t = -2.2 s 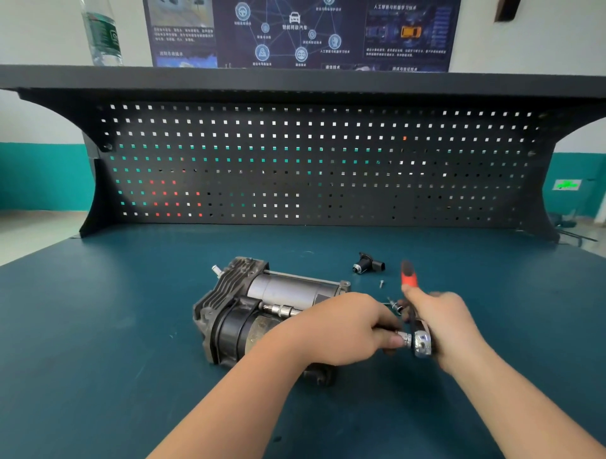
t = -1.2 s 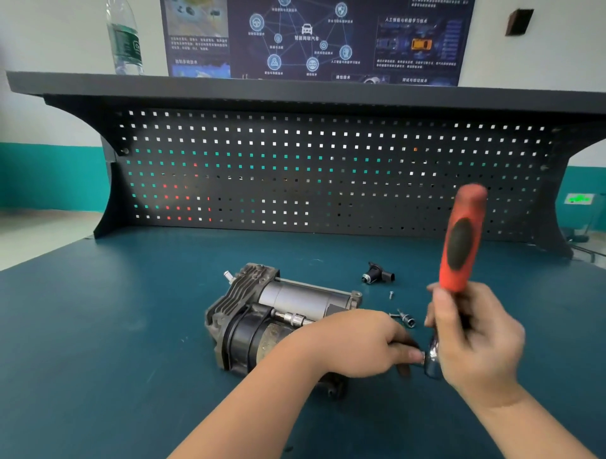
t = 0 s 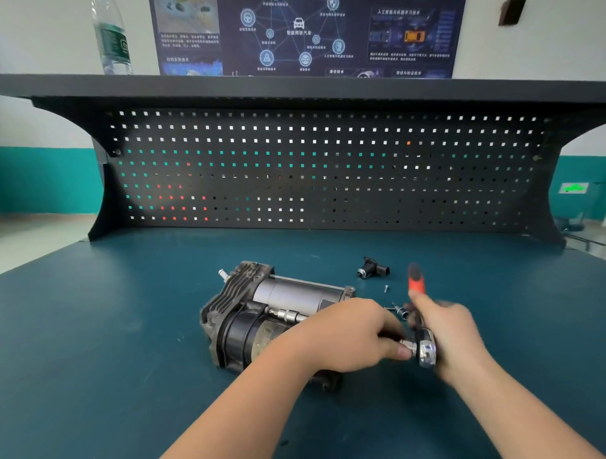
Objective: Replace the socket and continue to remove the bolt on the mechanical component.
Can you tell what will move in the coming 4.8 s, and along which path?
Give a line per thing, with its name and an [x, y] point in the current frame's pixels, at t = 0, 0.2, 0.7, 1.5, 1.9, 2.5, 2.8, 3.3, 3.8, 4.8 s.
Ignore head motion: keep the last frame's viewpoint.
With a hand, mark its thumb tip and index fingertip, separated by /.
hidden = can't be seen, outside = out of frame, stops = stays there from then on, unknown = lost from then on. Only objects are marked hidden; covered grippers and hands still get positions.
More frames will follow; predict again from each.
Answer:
red-handled ratchet wrench: [419, 308] [436, 280] [423, 300] [443, 274] [420, 305] [425, 279] [437, 277] [420, 304] [432, 276] [419, 314]
left hand: [409, 346]/[411, 342] [411, 347]/[404, 353] [409, 341]/[409, 339] [412, 351]/[408, 348] [410, 339]/[409, 341] [407, 343]/[403, 347] [409, 348]/[409, 337] [407, 343]/[399, 345] [409, 347]/[396, 359] [413, 355]/[413, 344]
right hand: [409, 286]/[401, 305] [426, 278]/[418, 288] [413, 282]/[409, 300] [439, 263]/[425, 279] [410, 280]/[402, 303] [419, 263]/[408, 284] [435, 259]/[420, 276] [413, 278]/[403, 302] [425, 271]/[417, 288] [406, 291]/[400, 311]

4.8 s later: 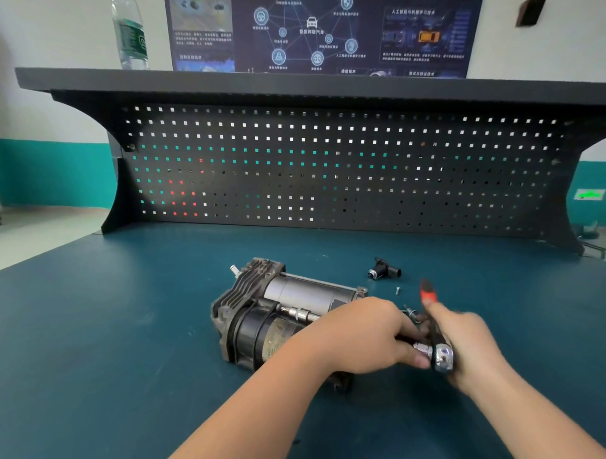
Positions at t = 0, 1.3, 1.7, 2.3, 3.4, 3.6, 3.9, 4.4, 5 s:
red-handled ratchet wrench: [434, 317] [437, 304] [452, 296] [456, 290] [436, 312] [457, 280] [446, 280] [456, 286] [455, 295]
left hand: [429, 358]/[428, 348] [421, 356]/[424, 342] [419, 349]/[411, 360] [421, 348]/[414, 358] [423, 354]/[421, 341] [428, 356]/[419, 350] [423, 355]/[416, 351] [415, 349]/[409, 358] [423, 354]/[420, 353]
right hand: [421, 294]/[414, 314] [430, 282]/[418, 301] [439, 295]/[431, 297] [444, 288]/[434, 293] [428, 284]/[418, 308] [452, 274]/[442, 289] [439, 263]/[426, 282] [450, 283]/[442, 298] [448, 296]/[434, 292]

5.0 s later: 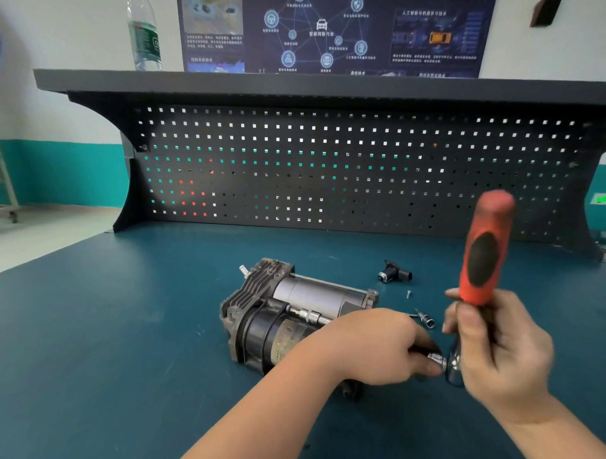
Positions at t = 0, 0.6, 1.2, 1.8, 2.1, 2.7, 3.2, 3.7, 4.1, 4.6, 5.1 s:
red-handled ratchet wrench: [474, 300] [469, 282] [456, 293] [451, 304] [479, 303] [474, 302] [471, 283] [464, 286] [481, 282] [602, 258] [574, 299]
chrome extension bar with socket: [368, 336] [369, 336] [367, 335] [367, 335] [370, 335] [367, 337] [372, 339] [372, 340] [379, 338] [478, 328] [462, 303]
left hand: [438, 361]/[434, 359] [443, 360]/[435, 358] [443, 363]/[443, 354] [439, 363]/[441, 348] [439, 362]/[430, 367] [435, 357]/[427, 362] [448, 366]/[444, 353] [352, 270]/[357, 276] [294, 299]/[296, 303] stops
right hand: [466, 301]/[451, 296] [466, 274]/[448, 288] [451, 273]/[437, 292] [446, 284]/[431, 302] [465, 309]/[448, 302] [465, 305]/[448, 300] [470, 268]/[454, 289] [460, 275]/[446, 294] [479, 273]/[461, 293] outside/[577, 266] [577, 290]/[554, 304]

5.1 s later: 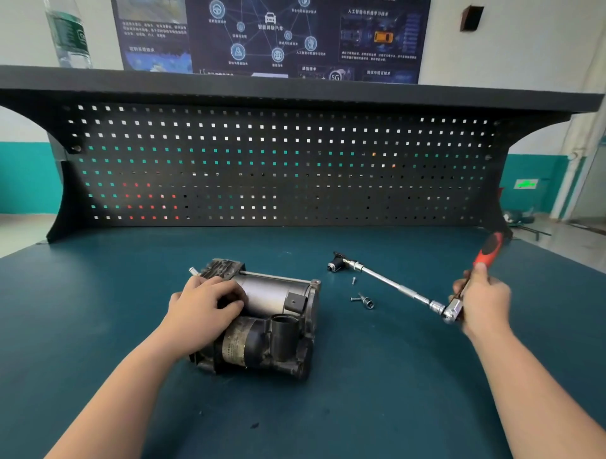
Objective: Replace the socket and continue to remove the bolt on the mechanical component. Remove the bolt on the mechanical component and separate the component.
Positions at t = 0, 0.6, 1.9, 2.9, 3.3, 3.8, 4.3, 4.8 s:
red-handled ratchet wrench: [476, 273] [427, 301] [391, 300] stops
chrome extension bar with socket: [393, 284] [370, 314] [364, 313] stops
black plastic canister with label: [255, 344] [255, 344] [255, 344] [255, 344] [255, 344] [264, 349] [322, 222] [289, 247]
long steel bolt: hidden hidden [246, 311] [375, 244] [377, 273] stops
metal coil spring: hidden hidden hidden hidden hidden [205, 333] [226, 324] [213, 258]
left hand: [241, 295]/[246, 301] [241, 297]/[244, 305] [226, 302]/[231, 306] [229, 297]/[235, 302] [233, 297]/[237, 301] [209, 353]/[234, 314] [238, 340]/[236, 311] [240, 283]/[226, 260]
right hand: [479, 265]/[463, 278] [426, 298]/[429, 308] [238, 304]/[249, 301] [380, 251]/[383, 262] [356, 252]/[368, 255] [261, 371]/[276, 342] [308, 243]/[329, 226] [283, 263]/[290, 242]

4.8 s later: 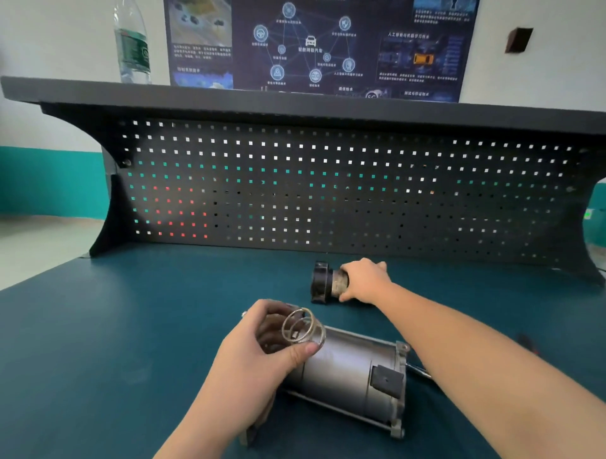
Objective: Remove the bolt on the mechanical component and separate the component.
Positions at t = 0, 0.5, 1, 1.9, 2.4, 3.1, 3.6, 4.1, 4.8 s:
red-handled ratchet wrench: [526, 348] [526, 348] [526, 348] [569, 382] outside outside outside outside outside
chrome extension bar with socket: [422, 374] [422, 374] [422, 374] [551, 417] [601, 350] [578, 321] [585, 307] [557, 300] [533, 377]
silver compressor motor assembly: [324, 371] [324, 371] [319, 366] [303, 363] stops
metal coil spring: [303, 328] [323, 301] [365, 314] stops
left hand: [320, 350]/[303, 317] [317, 331]/[289, 294] [306, 353]/[261, 299] [493, 396]/[505, 379] [538, 332]/[513, 336] [481, 290]/[476, 293] [517, 276]/[503, 280] [515, 273]/[513, 288] [488, 338]/[493, 344]
right hand: [338, 301]/[344, 276] [323, 291]/[313, 290] [370, 310]/[373, 315] [535, 373]/[536, 383] [559, 309]/[560, 333] [572, 291]/[567, 319] outside outside [564, 333]/[569, 340]

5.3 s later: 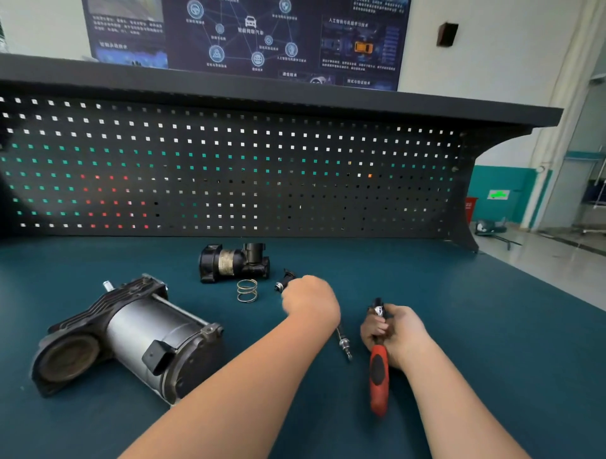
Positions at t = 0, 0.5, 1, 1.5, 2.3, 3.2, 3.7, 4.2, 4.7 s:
red-handled ratchet wrench: [379, 350] [376, 351] [327, 362] [329, 366] [323, 375] [281, 358] [268, 352] [264, 327] [260, 295]
short chrome bit socket: [310, 320] [315, 299] [290, 276] [276, 283] [276, 295] [183, 371] [167, 376] [165, 368] hidden
left hand: [316, 307]/[313, 297] [318, 299]/[320, 305] [298, 274]/[310, 281] [294, 276]/[316, 284] [300, 284]/[311, 305] [175, 385]/[184, 336] [153, 351]/[167, 370] [198, 345]/[216, 363] [200, 335]/[220, 352]
right hand: [376, 305]/[378, 311] [372, 291]/[369, 307] [318, 266]/[309, 292] [314, 270]/[305, 291] [307, 280]/[296, 313] [209, 395]/[218, 376] [192, 395]/[194, 370] [217, 352]/[277, 269] [247, 275]/[263, 285]

